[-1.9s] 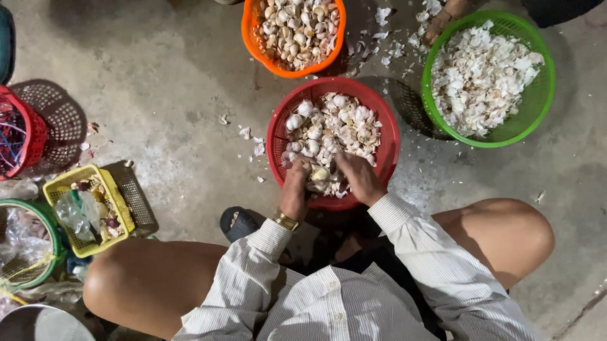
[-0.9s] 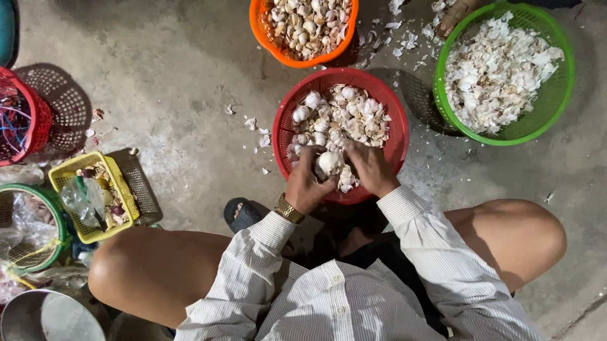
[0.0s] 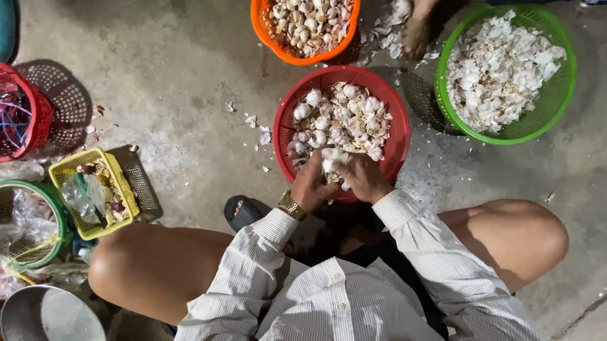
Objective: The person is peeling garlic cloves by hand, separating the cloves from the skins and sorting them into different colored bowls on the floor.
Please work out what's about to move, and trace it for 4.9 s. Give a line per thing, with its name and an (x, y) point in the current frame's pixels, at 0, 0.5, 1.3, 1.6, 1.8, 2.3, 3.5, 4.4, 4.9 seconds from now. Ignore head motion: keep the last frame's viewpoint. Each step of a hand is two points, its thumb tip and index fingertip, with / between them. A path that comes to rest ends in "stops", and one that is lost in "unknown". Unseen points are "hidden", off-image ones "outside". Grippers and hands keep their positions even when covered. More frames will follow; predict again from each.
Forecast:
white garlic bulb: (333, 165) (334, 171) (326, 164) (325, 163) (326, 161) (339, 173) (331, 172) (339, 180) (319, 165)
left hand: (343, 184)/(327, 145) (343, 188)/(334, 148) (338, 181)/(327, 149) (335, 178)/(323, 147) (335, 178)/(323, 146) (354, 191)/(341, 159) (349, 186)/(330, 156) (344, 198)/(337, 145) (339, 168)/(324, 149)
right hand: (333, 159)/(340, 176) (365, 133)/(354, 148) (544, 88)/(558, 79) (425, 88)/(419, 86) (323, 166)/(341, 165) (350, 154)/(360, 179) (339, 166)/(348, 181) (334, 170)/(352, 185) (374, 126)/(368, 142)

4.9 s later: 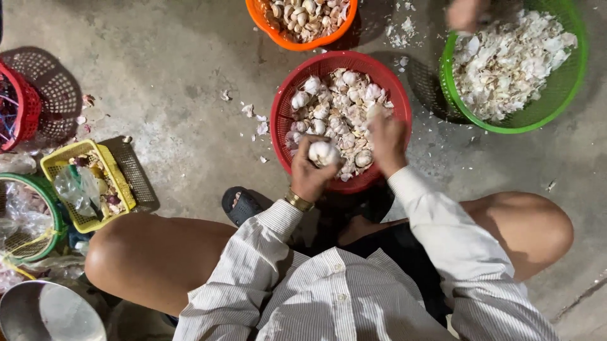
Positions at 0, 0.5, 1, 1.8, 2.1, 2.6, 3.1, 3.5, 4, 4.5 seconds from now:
white garlic bulb: (323, 154) (312, 146) (328, 153) (330, 150) (329, 152) (330, 160) stops
left hand: (343, 158)/(328, 138) (315, 144)/(319, 135) (314, 140)/(311, 137) (321, 138)/(327, 137) (319, 138)/(320, 142) (325, 139)/(327, 146) (319, 139)/(326, 145) (320, 145)/(322, 145) (319, 146)/(329, 144) (314, 140)/(323, 137)
right hand: (380, 114)/(373, 131) (523, 78)/(525, 77) (327, 151)/(342, 156) (336, 158)/(343, 165) (342, 147)/(342, 154) (338, 154)/(340, 168) (329, 158)/(335, 165) (467, 65)/(481, 61) (328, 157)/(342, 164) (341, 144)/(337, 155)

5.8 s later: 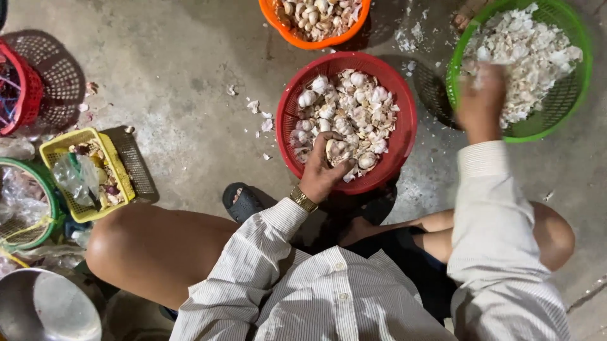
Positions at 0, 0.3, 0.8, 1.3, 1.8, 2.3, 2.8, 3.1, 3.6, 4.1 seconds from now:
white garlic bulb: (338, 152) (343, 156) (355, 176) (333, 163) (333, 166) (333, 165) (335, 168) (326, 161) (326, 160) (319, 158)
left hand: (352, 164)/(339, 137) (357, 179)/(344, 134) (363, 192)/(365, 146) (358, 171)/(347, 150) (350, 165)/(342, 155) (352, 164)/(345, 155) (352, 167)/(344, 158) (346, 159)/(342, 155) (349, 160)/(340, 150) (342, 154)/(337, 147)
right hand: (459, 87)/(477, 67) (341, 174)/(357, 161) (353, 181)/(367, 181) (368, 142)/(348, 145) (358, 143)/(356, 154) (355, 148)/(358, 157) (351, 154)/(355, 155) (366, 139)/(355, 148) (365, 139)/(356, 145) (359, 131)/(349, 120)

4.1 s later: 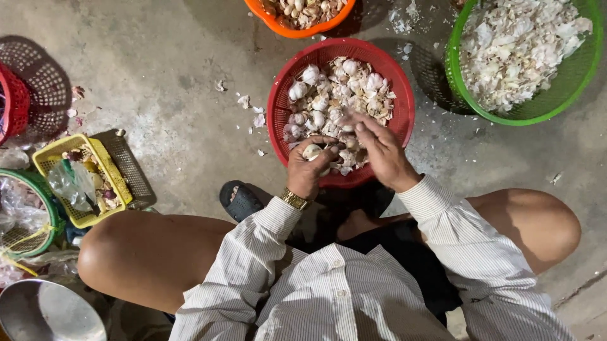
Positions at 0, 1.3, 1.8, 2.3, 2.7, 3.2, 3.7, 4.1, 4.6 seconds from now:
white garlic bulb: (314, 152) (313, 148) (319, 152) (310, 145) (314, 145) (325, 145) (326, 156) (322, 150) (324, 148)
left hand: (338, 147)/(332, 140) (331, 146)/(327, 138) (331, 153)/(330, 145) (327, 145)/(325, 132) (331, 140)/(324, 135) (319, 133)/(324, 137) (321, 141)/(331, 142) (306, 131)/(312, 135) (324, 139)/(333, 134)
right hand: (352, 124)/(343, 112) (338, 140)/(340, 131) (339, 147)/(340, 144) (351, 129)/(344, 121) (343, 132)/(343, 133) (336, 138)/(335, 134) (345, 133)/(341, 144) (341, 137)/(332, 135) (329, 151)/(333, 152)

